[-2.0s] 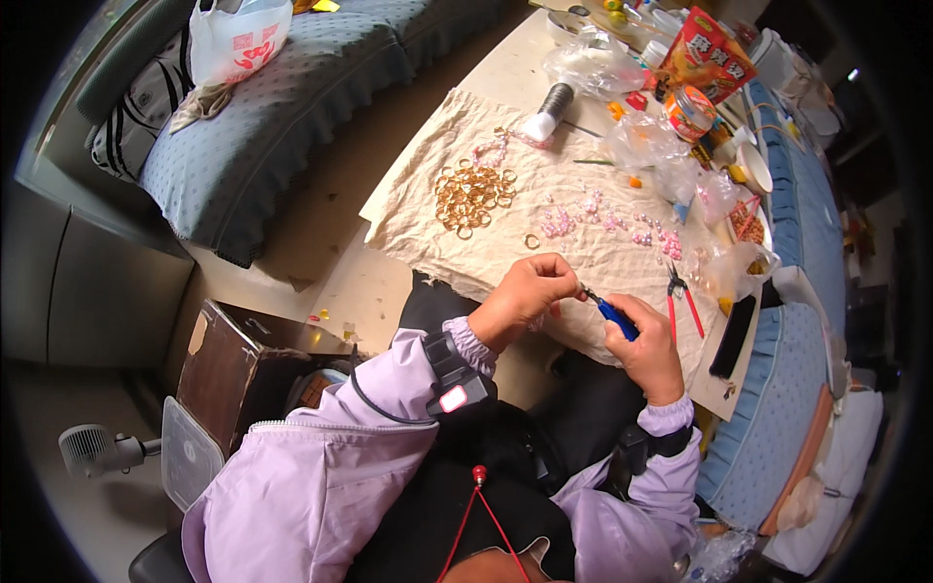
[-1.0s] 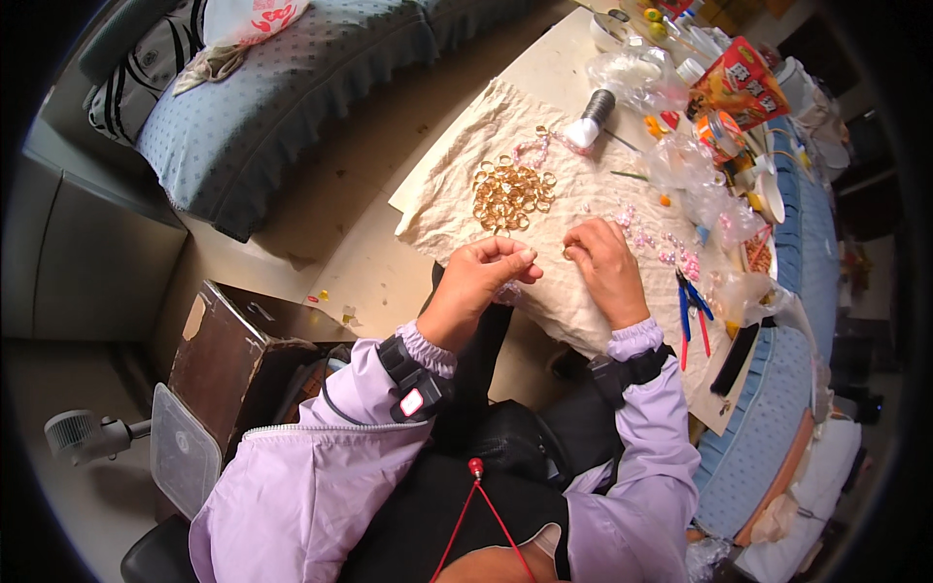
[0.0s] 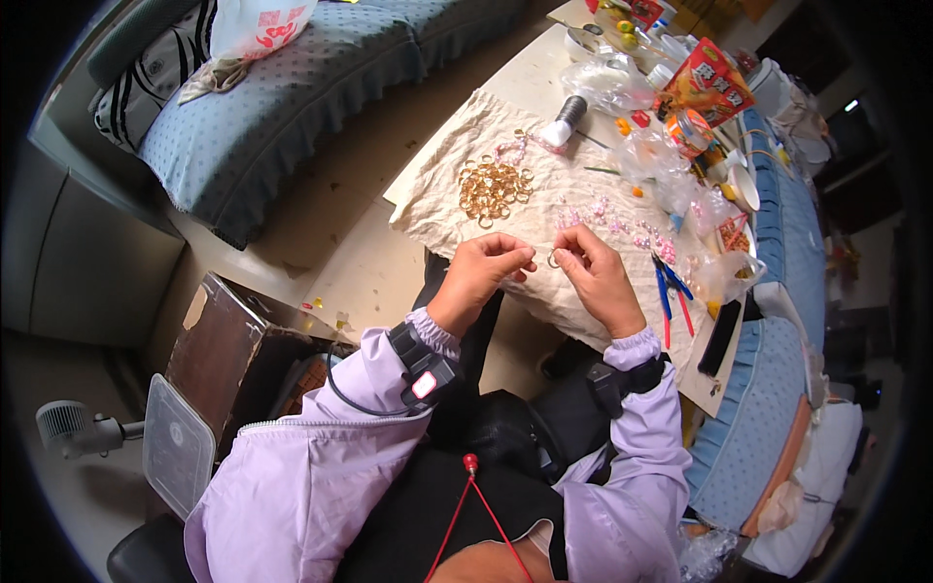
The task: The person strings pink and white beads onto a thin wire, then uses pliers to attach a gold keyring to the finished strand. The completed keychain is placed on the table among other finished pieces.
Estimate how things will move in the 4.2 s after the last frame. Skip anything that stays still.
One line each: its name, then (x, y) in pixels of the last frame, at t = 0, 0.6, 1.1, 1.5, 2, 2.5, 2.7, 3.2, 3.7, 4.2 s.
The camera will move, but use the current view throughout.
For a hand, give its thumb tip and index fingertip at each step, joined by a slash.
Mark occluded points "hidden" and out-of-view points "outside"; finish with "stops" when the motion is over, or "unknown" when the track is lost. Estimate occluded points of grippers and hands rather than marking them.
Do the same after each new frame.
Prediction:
pink and white bead strand: (516, 280) (538, 300) (546, 305) (547, 305) (549, 298) (542, 308) (541, 311) (553, 317) (530, 324) (530, 333)
gold keyring: (554, 259) (561, 290) (566, 295) (566, 293) (568, 282) (570, 299) (574, 301) (581, 300) (564, 307) (568, 314)
left hand: (530, 250)/(529, 255) (553, 282)/(548, 289) (558, 285)/(557, 285) (560, 282)/(559, 283) (567, 276)/(571, 277) (572, 283)/(571, 287) (572, 285)/(570, 290) (569, 294)/(574, 291) (559, 303)/(559, 298) (559, 312)/(558, 319)
right hand: (557, 254)/(561, 250) (565, 283)/(570, 276) (567, 289)/(573, 280) (571, 284)/(576, 277) (589, 273)/(594, 267) (590, 265)/(593, 263) (583, 272)/(581, 270) (597, 273)/(591, 273) (581, 289)/(582, 285) (568, 314)/(575, 301)

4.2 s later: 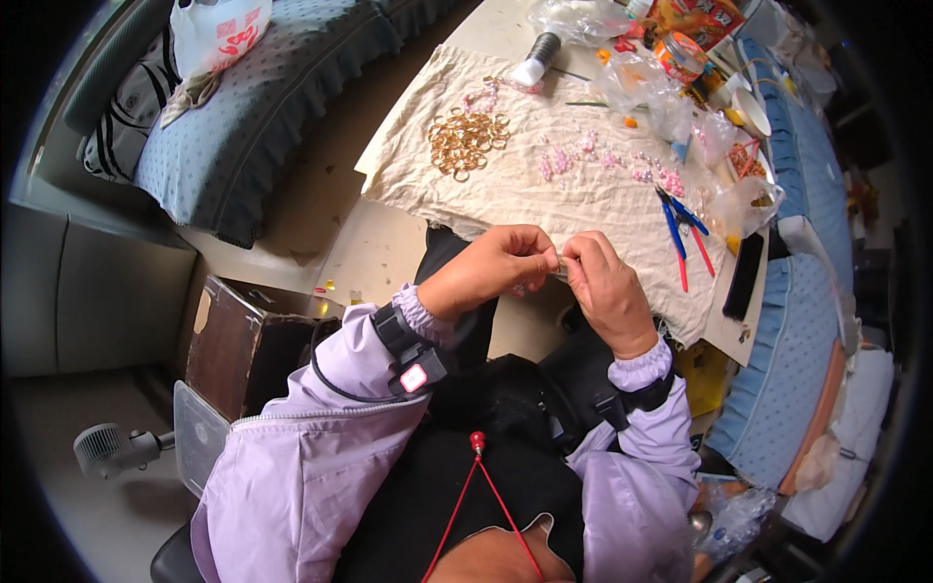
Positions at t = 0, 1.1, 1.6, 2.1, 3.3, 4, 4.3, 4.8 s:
pink and white bead strand: (525, 287) (538, 302) stops
gold keyring: (561, 262) (572, 281) stops
left hand: (554, 261)/(555, 269) (558, 276)/(567, 279) stops
right hand: (565, 263)/(570, 247) (578, 274)/(584, 264) stops

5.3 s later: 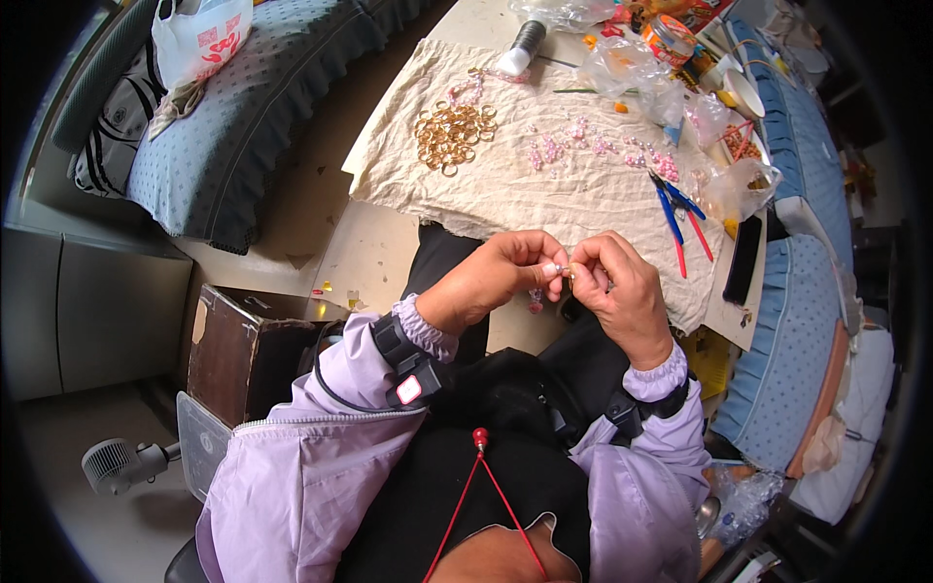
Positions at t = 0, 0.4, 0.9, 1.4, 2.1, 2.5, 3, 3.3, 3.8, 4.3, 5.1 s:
pink and white bead strand: (536, 297) (534, 296) (534, 294) (538, 303) (545, 290) (548, 294) (549, 285) (556, 273) (554, 258) (552, 262) (545, 279)
gold keyring: (567, 274) (566, 273) (568, 272) (569, 276) (573, 267) (574, 270) (574, 262) (575, 257) (575, 257) hidden hidden
left hand: (558, 266)/(566, 270) (557, 263)/(565, 266) (559, 260)/(561, 266) (563, 270)/(564, 277) (562, 254)/(569, 263) (563, 265)/(570, 265) (567, 260)/(565, 253) (564, 259)/(559, 252) (561, 260)/(567, 242) (564, 268)/(562, 255) (560, 263)/(562, 259)
right hand: (573, 267)/(581, 261) (575, 268)/(580, 258) (578, 265)/(575, 253) (578, 275)/(563, 256) (581, 260)/(586, 255) (581, 272)/(585, 263) (584, 263)/(583, 257) (585, 262)/(588, 257) (586, 260)/(589, 251) (586, 263)/(585, 259) (580, 269)/(583, 264)

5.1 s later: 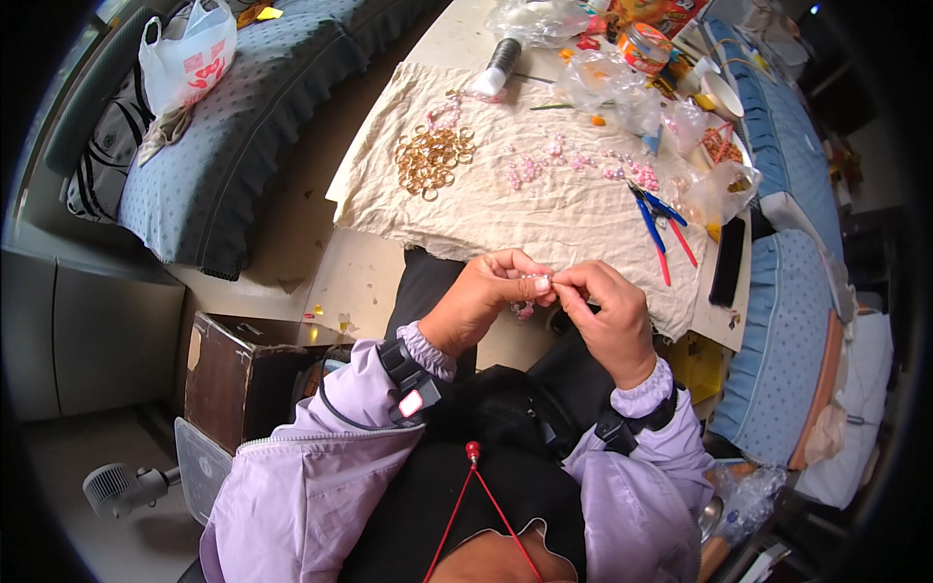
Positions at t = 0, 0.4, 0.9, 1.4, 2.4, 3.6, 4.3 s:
pink and white bead strand: (528, 297) (529, 301) (530, 298) (530, 294) (534, 293) (529, 277) (522, 273)
right hand: (562, 286)/(564, 281) (559, 288)/(557, 286) (555, 284)/(555, 282) (559, 281)/(559, 277) (557, 279)/(558, 275) (556, 276)/(556, 259) (548, 259)/(544, 248)

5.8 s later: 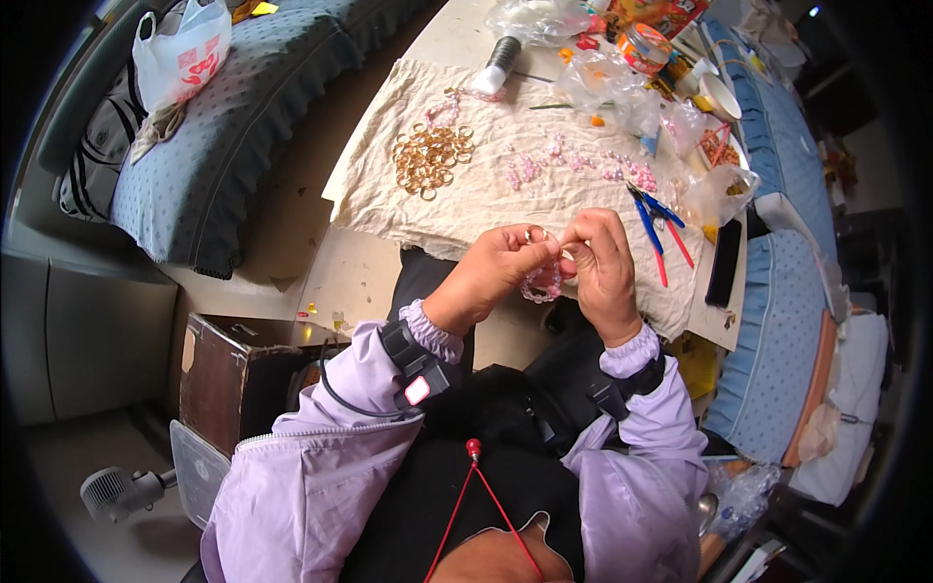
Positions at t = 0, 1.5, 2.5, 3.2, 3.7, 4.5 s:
blue-handled wire cutters: (652, 213) (636, 212) (626, 214) stops
red-handled pliers: (669, 243) (663, 225) (635, 257) (568, 257) (575, 264) (583, 276)
pink and white bead strand: (542, 283) (502, 241) (516, 246) (521, 263) stops
gold keyring: (535, 235) (478, 207) (492, 205) (506, 217) (509, 224) (520, 230)
left hand: (551, 242)/(555, 250) (490, 203)/(507, 214) (507, 205)/(526, 217) (524, 227)/(533, 235) (520, 231)/(530, 232) (510, 226)/(521, 229)
right hand: (564, 237)/(566, 232) (647, 242)/(670, 234) (630, 278)/(645, 223) (581, 287)/(582, 228) (583, 298)/(588, 243) (592, 312)/(591, 262)

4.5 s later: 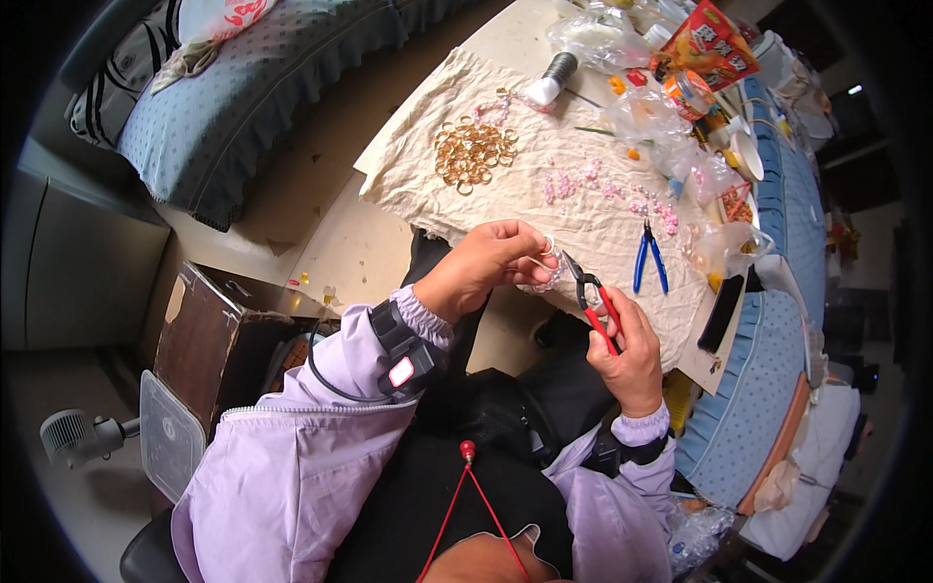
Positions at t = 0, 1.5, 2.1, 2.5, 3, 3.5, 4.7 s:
red-handled pliers: (595, 299) (601, 301) (609, 301) (602, 301) (608, 309) (610, 310) (607, 352)
pink and white bead strand: (545, 274) (562, 262) (592, 256) (567, 264) (572, 281) (582, 274) (562, 321)
gold keyring: (547, 243) (554, 282) (557, 283) (560, 294) (556, 279) (556, 284) hidden
left hand: (540, 238)/(547, 243) (554, 278)/(554, 273) (556, 275)/(561, 270) (561, 280)/(561, 282) (552, 269)/(556, 265) (553, 277)/(564, 274) (538, 313)/(543, 315)
right hand: (598, 335)/(607, 287) (598, 335)/(611, 290) (605, 335)/(623, 289) (599, 335)/(614, 287) (603, 344)/(619, 298) (606, 342)/(623, 296) (619, 386)/(629, 326)

